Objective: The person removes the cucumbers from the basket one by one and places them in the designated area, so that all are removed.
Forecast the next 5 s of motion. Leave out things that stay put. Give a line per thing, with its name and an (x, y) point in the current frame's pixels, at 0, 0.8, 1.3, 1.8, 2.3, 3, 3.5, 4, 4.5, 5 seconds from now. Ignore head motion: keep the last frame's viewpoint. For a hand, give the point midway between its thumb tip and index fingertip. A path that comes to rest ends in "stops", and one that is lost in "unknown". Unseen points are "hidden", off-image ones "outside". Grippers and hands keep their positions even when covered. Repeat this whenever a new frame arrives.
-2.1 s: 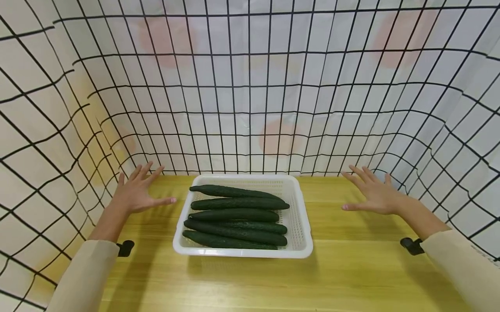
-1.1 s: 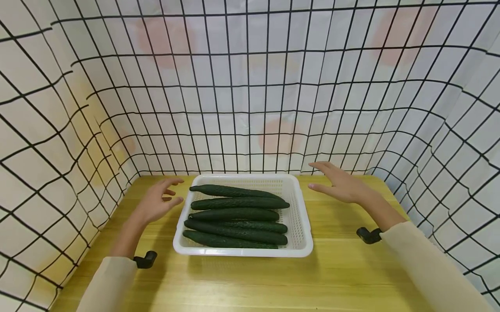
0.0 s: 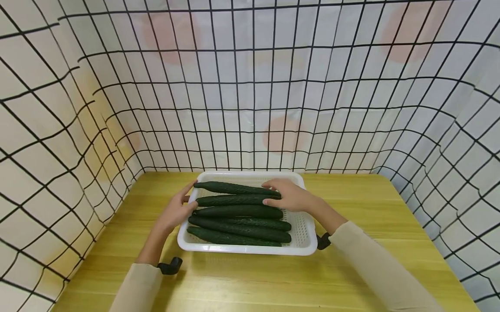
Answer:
dark green cucumber: (242, 199) (243, 198) (244, 198) (245, 200) (247, 190) (280, 175) (317, 179) (350, 184) (353, 192) (353, 196)
right hand: (266, 193) (261, 200) (259, 199) (256, 202) (259, 191) (295, 178) (332, 179) (364, 185) (365, 193) (358, 196)

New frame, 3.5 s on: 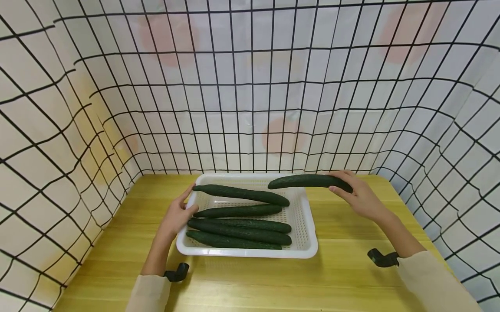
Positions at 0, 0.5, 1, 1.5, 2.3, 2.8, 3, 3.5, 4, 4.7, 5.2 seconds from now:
dark green cucumber: (316, 180) (350, 185) (353, 193) (353, 197) stops
right hand: (331, 181) (364, 186) (365, 193) (358, 197) (347, 191) (323, 175) (310, 170) (272, 169) (253, 175) (250, 186) (250, 197)

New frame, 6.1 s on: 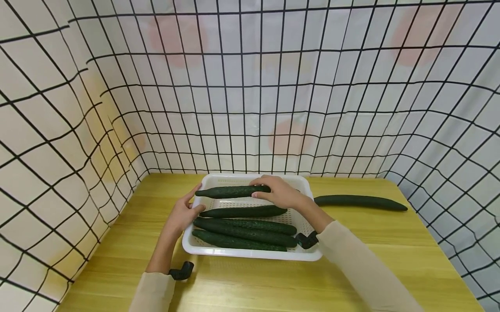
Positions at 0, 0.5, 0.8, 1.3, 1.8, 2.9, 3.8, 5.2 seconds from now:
dark green cucumber: (248, 191) (261, 178) (281, 176) (314, 181) (350, 191) (363, 212) (364, 217) (365, 222)
right hand: (254, 189) (270, 177) (289, 176) (322, 180) (357, 190) (361, 210) (357, 208) (284, 176)

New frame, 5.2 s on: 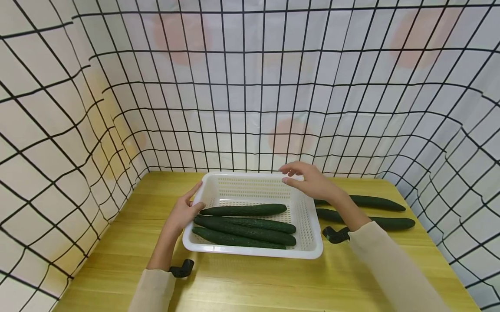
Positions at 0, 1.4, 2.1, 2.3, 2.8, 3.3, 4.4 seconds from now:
dark green cucumber: (243, 210) (243, 210) (245, 213) (245, 212) (248, 202) (254, 188) (320, 187)
right hand: (285, 175) (253, 200) (256, 212) (257, 213) (259, 201) (266, 188) (333, 187)

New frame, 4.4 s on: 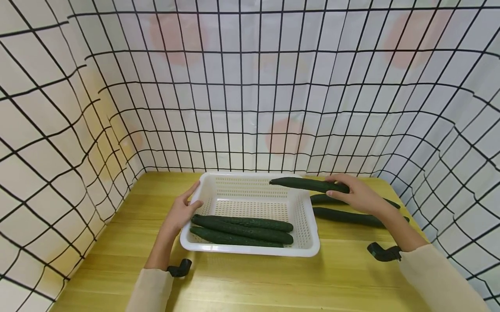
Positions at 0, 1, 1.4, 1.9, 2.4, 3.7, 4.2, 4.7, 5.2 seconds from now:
dark green cucumber: (317, 185) (364, 209) (362, 221) (362, 223) (362, 227) stops
right hand: (329, 185) (374, 211) (370, 222) (367, 223) (364, 227) (329, 193) (300, 184) (272, 187) (254, 194)

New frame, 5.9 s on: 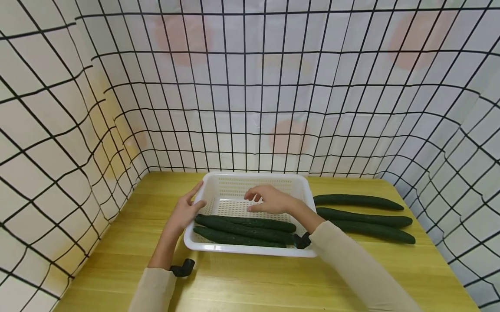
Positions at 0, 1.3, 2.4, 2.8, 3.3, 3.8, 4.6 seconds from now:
dark green cucumber: (252, 222) (250, 220) (259, 193) (280, 191) (310, 193) (340, 199) (374, 217)
right hand: (249, 204) (249, 220) (260, 194) (281, 191) (312, 192) (343, 198) (379, 216)

